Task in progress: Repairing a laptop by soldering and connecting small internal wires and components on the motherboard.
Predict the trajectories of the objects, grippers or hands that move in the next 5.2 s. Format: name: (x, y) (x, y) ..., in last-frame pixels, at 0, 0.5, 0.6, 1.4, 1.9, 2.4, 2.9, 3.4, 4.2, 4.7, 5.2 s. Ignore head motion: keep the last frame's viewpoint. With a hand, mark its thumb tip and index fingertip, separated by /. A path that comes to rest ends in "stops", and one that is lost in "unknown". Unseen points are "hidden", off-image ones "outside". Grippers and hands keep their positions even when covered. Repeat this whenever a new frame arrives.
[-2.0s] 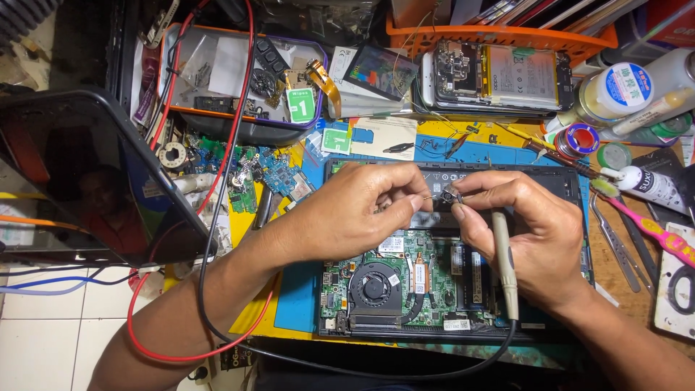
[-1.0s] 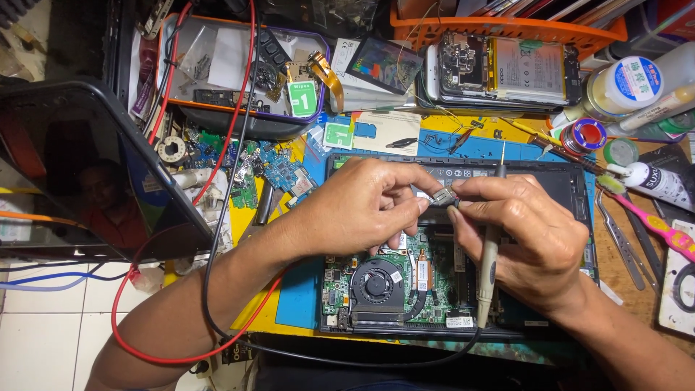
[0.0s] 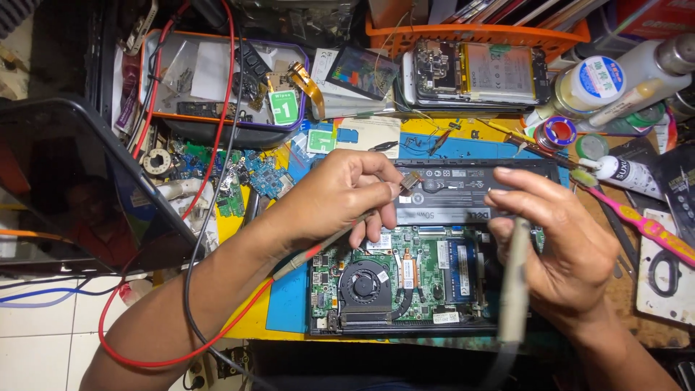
small DC power jack with short wires: (409, 181) (408, 183) (411, 181) (432, 212) (427, 200) (437, 203) (454, 218) (435, 230) (436, 238) (437, 231) (435, 225)
grey multimeter probe with black lead: (516, 272) (573, 269) (575, 277) (526, 314) (502, 286) (496, 276) (534, 290) (496, 308) (516, 298) (515, 289) (515, 280)
grey multimeter probe with red lead: (324, 243) (306, 253) hidden hidden hidden hidden hidden (344, 259) (342, 259) (342, 253) (339, 249)
left hand: (400, 190)/(401, 195) (395, 191)/(400, 194) (394, 192)/(399, 196) (411, 217)/(422, 217) (413, 208)/(418, 206) (419, 212)/(417, 210) (422, 203)/(430, 190) (425, 210)/(443, 208) (420, 212)/(427, 209) (418, 207)/(426, 204) (414, 202)/(423, 198)
right hand: (494, 221)/(496, 197) (517, 227)/(510, 181) (523, 212)/(522, 178) (482, 266)/(497, 238) (458, 233)/(487, 199) (451, 213)/(456, 210) (466, 232)/(491, 220) (455, 266)/(464, 255) (456, 253)/(476, 238) (456, 245)/(477, 228) (454, 238)/(472, 219)

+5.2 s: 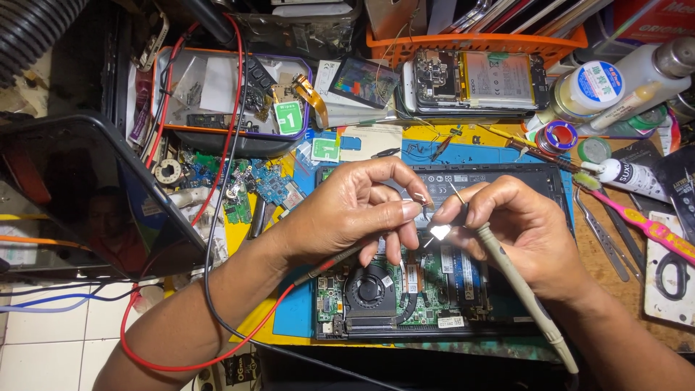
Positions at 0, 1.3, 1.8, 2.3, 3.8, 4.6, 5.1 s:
small DC power jack with short wires: (439, 230) (429, 189) (430, 191) (431, 178) (436, 189) stops
grey multimeter probe with black lead: (519, 285) (535, 245) (541, 245) (545, 245) (565, 242) (566, 240) (559, 239)
grey multimeter probe with red lead: (345, 254) (359, 214) (355, 220) (361, 223) (354, 227) stops
left hand: (418, 208)/(426, 204) (393, 165)/(392, 166) (392, 166)/(389, 164) (401, 176)/(398, 174) (399, 177)/(391, 177) stops
right hand: (458, 243)/(476, 224) (446, 204)/(450, 194) (446, 205)/(449, 198) (446, 205)/(459, 196) (458, 205)/(471, 198) (453, 206)/(469, 198) (449, 206)/(468, 198)

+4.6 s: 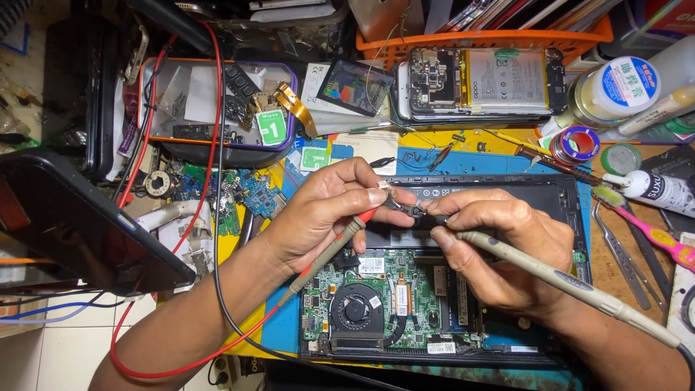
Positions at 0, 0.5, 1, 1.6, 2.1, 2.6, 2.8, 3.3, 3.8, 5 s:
grey multimeter probe with black lead: (560, 281) (553, 278) (551, 282) (549, 288) (549, 286) (548, 288) (543, 285) (537, 281) (536, 282) (531, 294)

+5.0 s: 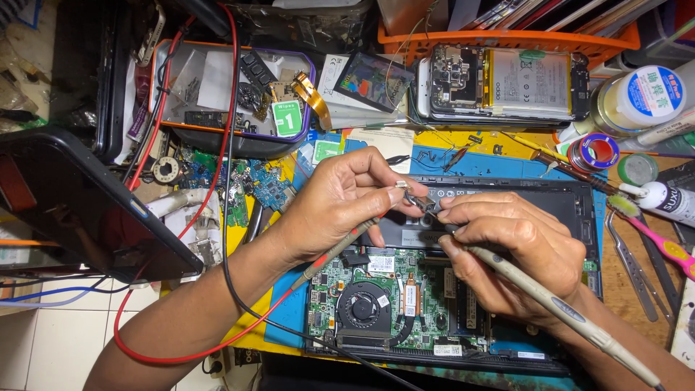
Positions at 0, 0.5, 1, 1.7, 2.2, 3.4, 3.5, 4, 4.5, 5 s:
small DC power jack with short wires: (428, 206) (426, 205) (426, 206) (428, 210) (434, 207) (422, 223) (421, 225) hidden hidden hidden
grey multimeter probe with black lead: (554, 304) (561, 309) (564, 310) (542, 301) (512, 289) (481, 307) (484, 312) (502, 299) (466, 296) (471, 296)
grey multimeter probe with red lead: (341, 245) (341, 246) (345, 243) (344, 246) (348, 249) (331, 301) (335, 297) (342, 246) (347, 202) (362, 209)
left hand: (402, 196)/(392, 195) (402, 195)/(392, 196) (402, 194)/(395, 194) (403, 198)/(394, 195) (407, 207)/(411, 198) (424, 252)/(438, 171) (426, 252)/(435, 176) (419, 239)/(427, 212) (400, 199)/(388, 196) (409, 210)/(397, 203)
right hand: (443, 238)/(464, 235) (448, 238)/(469, 238) (450, 238)/(472, 235) (443, 231)/(465, 225) (445, 227)/(459, 219) (425, 241)/(419, 216) (436, 250)/(425, 232) (436, 223)/(441, 199) (421, 242)/(411, 211) (423, 237)/(410, 209)

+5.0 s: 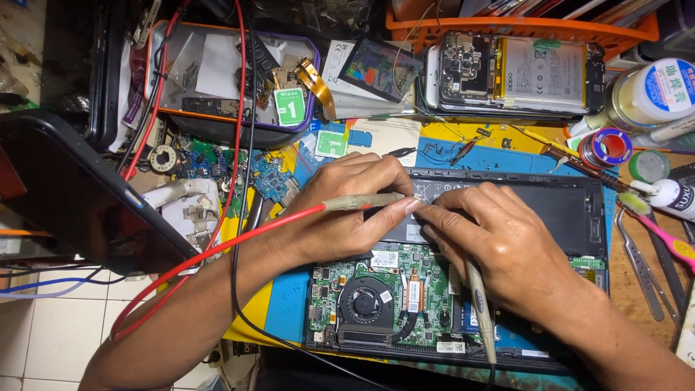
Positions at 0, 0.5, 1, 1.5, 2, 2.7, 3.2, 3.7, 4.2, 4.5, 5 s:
grey multimeter probe with black lead: (478, 293) (479, 292) (520, 302) (528, 250) (519, 248) (520, 252) (521, 254) (515, 249) (508, 194) (512, 197) (482, 278)
right hand: (428, 231)/(416, 203) (426, 230)/(417, 205) (454, 219)/(442, 186) (443, 228)/(452, 220) (442, 225)/(449, 214) (442, 228)/(448, 214) (443, 227)/(449, 215) (439, 221)/(449, 215) (437, 196)/(446, 197) (437, 200)/(447, 197) (426, 251)/(441, 220)

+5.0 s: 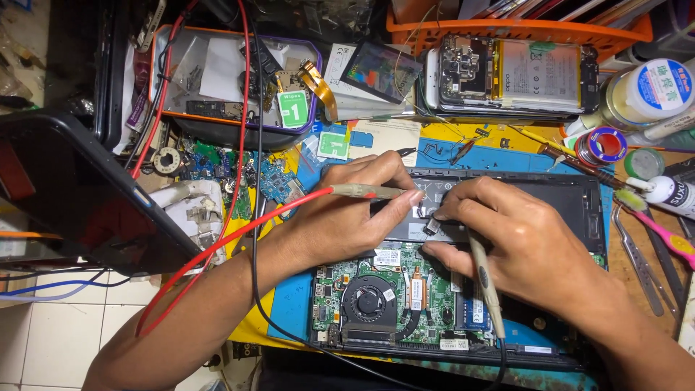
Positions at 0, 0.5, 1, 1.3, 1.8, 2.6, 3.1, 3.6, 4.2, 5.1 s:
small DC power jack with short wires: (432, 226) (445, 215) (448, 213) (444, 219) (442, 219) (445, 215) (444, 215) (436, 209) stops
grey multimeter probe with black lead: (483, 274) (501, 273) (530, 266) (530, 263) (517, 275) (515, 279) (512, 283) (559, 268) (591, 269) (563, 262)
grey multimeter probe with red lead: (371, 191) (349, 199) (365, 234) (367, 243) (366, 242) (369, 242) (369, 240) (367, 243) (366, 244) (365, 254)
left hand: (416, 196)/(403, 193) (413, 177)/(410, 178) (435, 224)/(457, 175) (437, 226)/(449, 209) (437, 224)/(440, 210) (438, 226)/(445, 207) (440, 224)/(448, 207) (434, 212)/(432, 202) (431, 212)/(427, 201) (429, 210)/(427, 204)
right hand: (428, 249)/(442, 218) (445, 225)/(456, 203) (454, 227)/(454, 204) (451, 230)/(446, 211) (446, 231)/(449, 207) (446, 230)/(452, 212) (447, 226)/(455, 214) (476, 208)/(477, 191) (470, 237)/(490, 219) (451, 234)/(466, 216)

